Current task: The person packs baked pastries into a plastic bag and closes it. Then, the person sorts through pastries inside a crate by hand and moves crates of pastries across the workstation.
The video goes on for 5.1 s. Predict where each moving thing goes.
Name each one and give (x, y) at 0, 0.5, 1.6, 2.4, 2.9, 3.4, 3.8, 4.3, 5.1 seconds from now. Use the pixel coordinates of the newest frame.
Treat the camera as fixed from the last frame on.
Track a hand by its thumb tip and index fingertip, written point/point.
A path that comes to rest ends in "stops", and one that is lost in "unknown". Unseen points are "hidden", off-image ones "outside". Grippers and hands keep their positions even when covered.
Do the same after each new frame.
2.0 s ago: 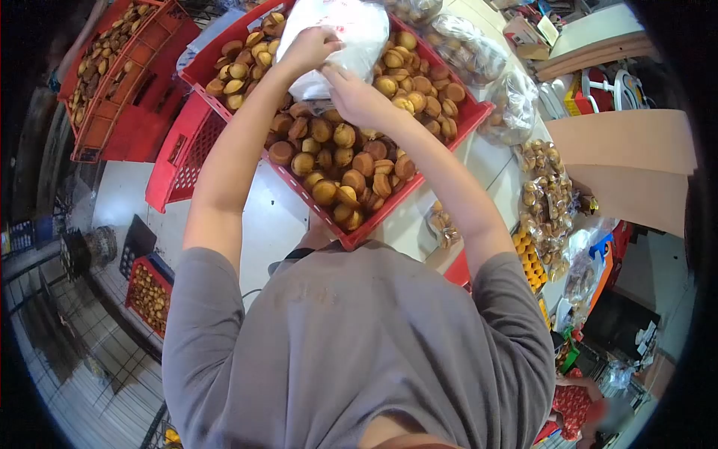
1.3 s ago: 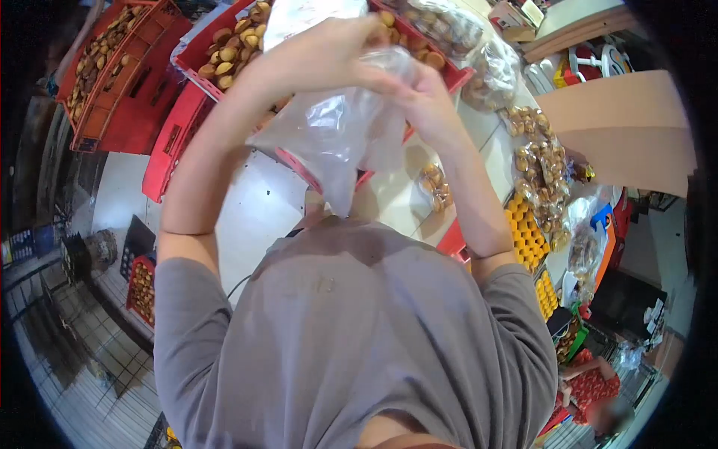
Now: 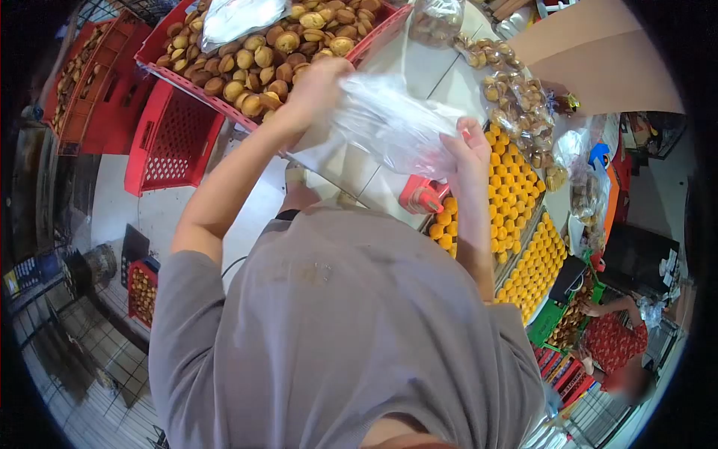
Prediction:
clear plastic bag: (393, 126) (412, 144) (397, 114) (358, 146) (364, 144) (361, 147) (379, 144) (379, 142) (382, 137)
wrapped pastry pack: (383, 108) (383, 108) (383, 108) (383, 108) (383, 108) (383, 108) (383, 108) (383, 108) (440, 94)
wrapped pastry pack: hidden hidden hidden hidden hidden (453, 38) (453, 38) (471, 41) (429, 72)
left hand: (344, 87)/(350, 70) (403, 111)/(419, 85) (337, 49)/(346, 41) (317, 181)/(319, 174) (343, 190)/(354, 178) (376, 195)/(376, 179) (365, 175)/(390, 145) (363, 173)/(389, 144) (375, 154)/(382, 144)
right hand: (446, 142)/(458, 131) (433, 135)/(447, 131) (458, 171)/(463, 151) (389, 140)/(393, 129) (399, 117)/(394, 117) (396, 134)/(388, 119) (415, 103)/(408, 67) (465, 64)/(475, 52) (445, 98)/(442, 88)

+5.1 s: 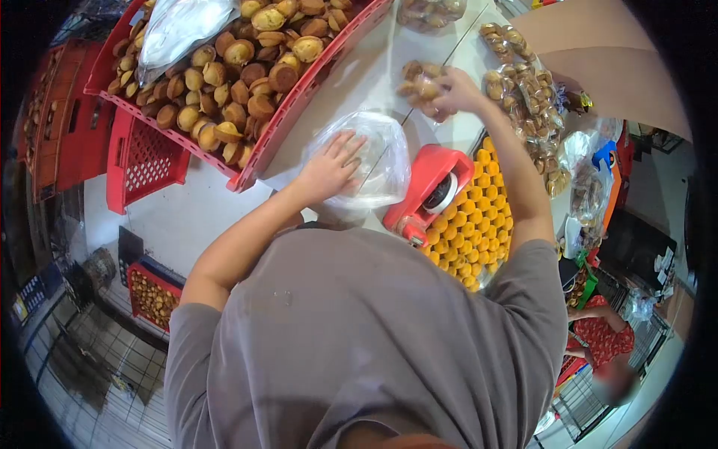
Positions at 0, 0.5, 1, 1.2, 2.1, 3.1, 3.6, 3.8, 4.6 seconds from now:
clear plastic bag: (362, 161) (362, 155) (363, 142) (357, 143) (365, 140) (361, 141) (350, 132) stops
wrapped pastry pack: (433, 107) (431, 114) (354, 147) (354, 141) (360, 118) stops
wrapped pastry pack: (421, 81) (419, 84) (345, 127) (347, 123) (363, 99) stops
wrapped pastry pack: hidden hidden hidden hidden (504, 120) (369, 145) (351, 135) stops
wrapped pastry pack: hidden hidden hidden hidden (497, 90) (497, 90) (487, 84) (469, 86) (461, 82)
left hand: (354, 180)/(362, 169) (329, 133)/(340, 119) (339, 113)/(351, 98) (354, 165)/(364, 152) (354, 211)/(375, 161) (347, 186)/(362, 161) (329, 174)/(350, 146) (331, 178)/(351, 149) (333, 181)/(354, 155)
right hand: (440, 105)/(437, 90) (419, 103)/(426, 61) (365, 148)/(361, 107) (362, 153)/(360, 112) (507, 132)/(509, 113) (415, 112)/(404, 89) (485, 87)/(490, 83) (482, 105)/(488, 89) (521, 82)/(524, 75)

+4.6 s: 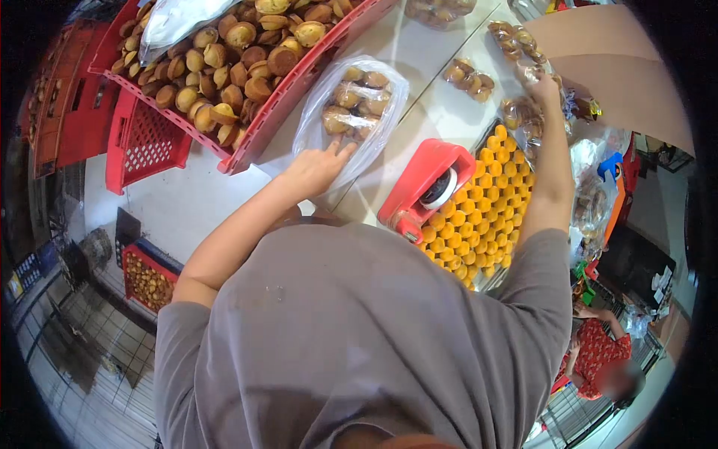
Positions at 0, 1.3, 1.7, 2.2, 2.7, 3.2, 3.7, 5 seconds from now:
wrapped pastry pack: (468, 79) (348, 133) (334, 123) (342, 140) (353, 148) stops
wrapped pastry pack: (531, 77) (340, 170) (331, 155) (341, 166) stops
wrapped pastry pack: hidden hidden hidden hidden (524, 117) (438, 78) (439, 98) (439, 104)
wrapped pastry pack: hidden hidden hidden hidden hidden (541, 116) (533, 109) (447, 79)
wrapped pastry pack: hidden hidden hidden (505, 39) (505, 39) (505, 39) (505, 39) (467, 57)
left hand: (327, 169)/(351, 144) (353, 169)/(361, 160) (348, 195)/(351, 188) (327, 193)/(334, 184) (309, 179)/(322, 173) (409, 120)/(427, 83) (418, 103)/(428, 82) (419, 107)/(436, 87)
right hand: (529, 82)/(533, 76) (358, 185)/(345, 95) (341, 162)/(331, 97) (349, 158)/(331, 130) (462, 84)/(462, 65) (455, 89)/(455, 73) (531, 117)/(535, 103) (475, 68)/(483, 55)

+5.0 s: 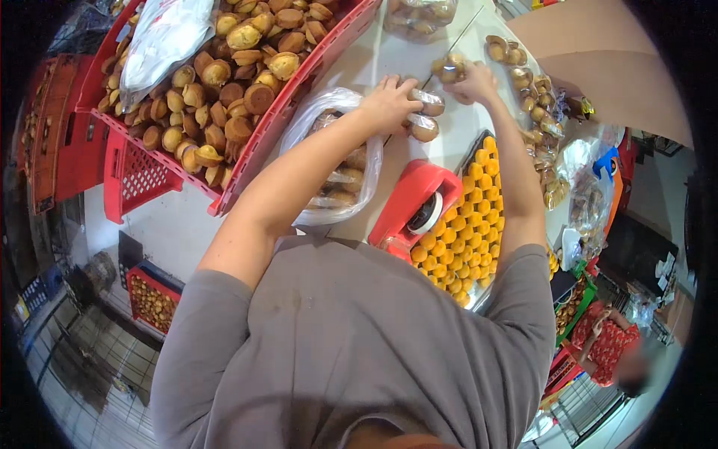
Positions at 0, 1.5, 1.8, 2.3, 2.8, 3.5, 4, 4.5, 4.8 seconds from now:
clear plastic bag: (333, 159) (334, 157) (330, 157) (321, 170) (334, 150) (349, 144) (347, 150) (352, 147) (353, 144)
wrapped pastry pack: (421, 127) (431, 132) (333, 181) (326, 170) (341, 178) (358, 163) stops
wrapped pastry pack: (426, 103) (428, 107) (327, 158) (314, 158) (334, 147) (363, 133) stops
wrapped pastry pack: (450, 70) (432, 73) (344, 104) (324, 120) (343, 116) (370, 111) stops
wrapped pastry pack: hidden hidden hidden hidden hidden (495, 101) (452, 88) (452, 88) (448, 114)
wrapped pastry pack: hidden hidden hidden hidden hidden hidden (522, 88) (491, 90) (433, 91)
left hand: (402, 130)/(418, 107) (328, 96)/(328, 93) (327, 73)/(331, 65) (303, 110)/(299, 92) (322, 228)/(325, 224) (330, 226)/(340, 220) (326, 228)/(338, 222) (331, 226)/(345, 219) (328, 227)/(345, 219)
right hand: (459, 80)/(466, 66) (429, 120)/(431, 86) (345, 178)/(349, 120) (344, 163)/(345, 119) (353, 154)/(360, 114) (493, 103)/(497, 99) (517, 75)/(530, 83) (490, 75)/(480, 67) (431, 105)/(433, 83)

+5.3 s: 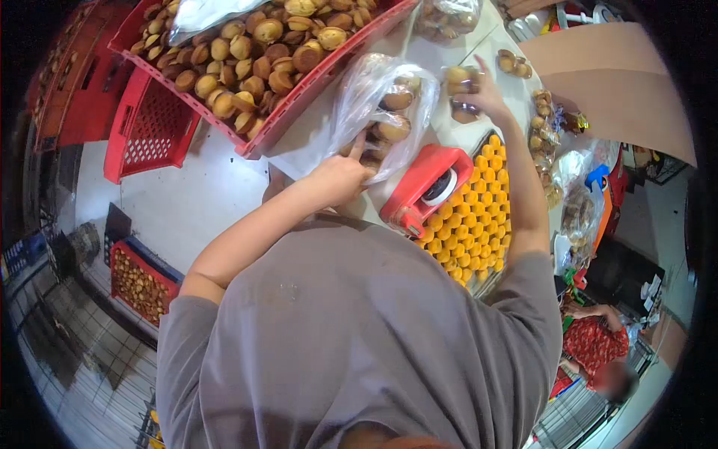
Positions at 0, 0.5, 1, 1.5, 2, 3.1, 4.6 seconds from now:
clear plastic bag: (384, 116) (375, 112) (381, 128) (372, 158) (373, 130) (371, 139) (337, 161)
wrapped pastry pack: (464, 109) (366, 142) (370, 155) (367, 154) hidden hidden hidden
wrapped pastry pack: (462, 80) (365, 128) (362, 142) (368, 149) hidden hidden hidden
left hand: (359, 187)/(364, 182) (367, 189)/(376, 181) (346, 195)/(352, 187) (382, 134)/(377, 91) (343, 43)/(352, 37) (367, 85)/(363, 79) (335, 192)/(332, 169)
right hand: (457, 97)/(473, 59) (371, 163)/(362, 93) (375, 175)/(365, 110) (371, 179)/(357, 151) (397, 130)/(388, 113) (385, 137)/(381, 126) (351, 175)/(371, 141)

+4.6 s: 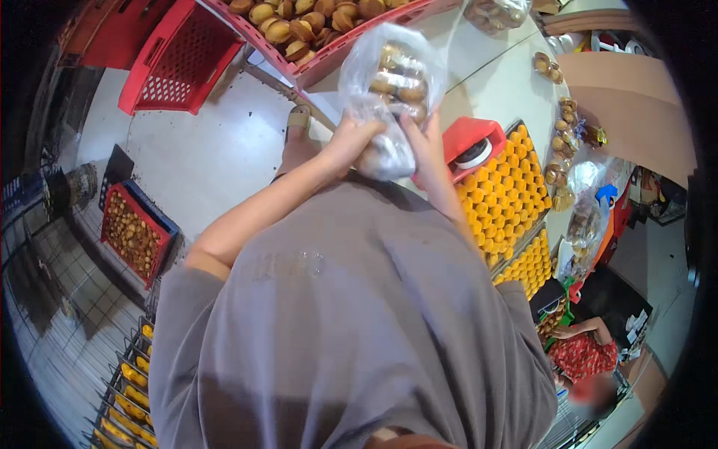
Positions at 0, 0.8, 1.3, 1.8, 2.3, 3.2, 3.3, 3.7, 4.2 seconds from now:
clear plastic bag: (389, 99) (363, 123) (402, 121) (372, 116) (380, 114) (393, 101) (395, 98) (387, 115) (377, 109)
left hand: (384, 126)/(381, 107) (266, 110)/(262, 96) (343, 161)/(340, 90) (304, 180)/(300, 115) (344, 88)/(353, 74) (379, 93)/(381, 84) (376, 84)/(381, 80) (366, 59)/(373, 68) (359, 65)/(372, 59)
right hand: (403, 114)/(423, 90) (477, 124)/(490, 96) (506, 122)/(512, 97) (425, 112)/(438, 100) (399, 157)/(420, 106) (461, 80)/(441, 64) (466, 78)/(443, 54) (454, 73)/(438, 57) (395, 105)/(409, 73)

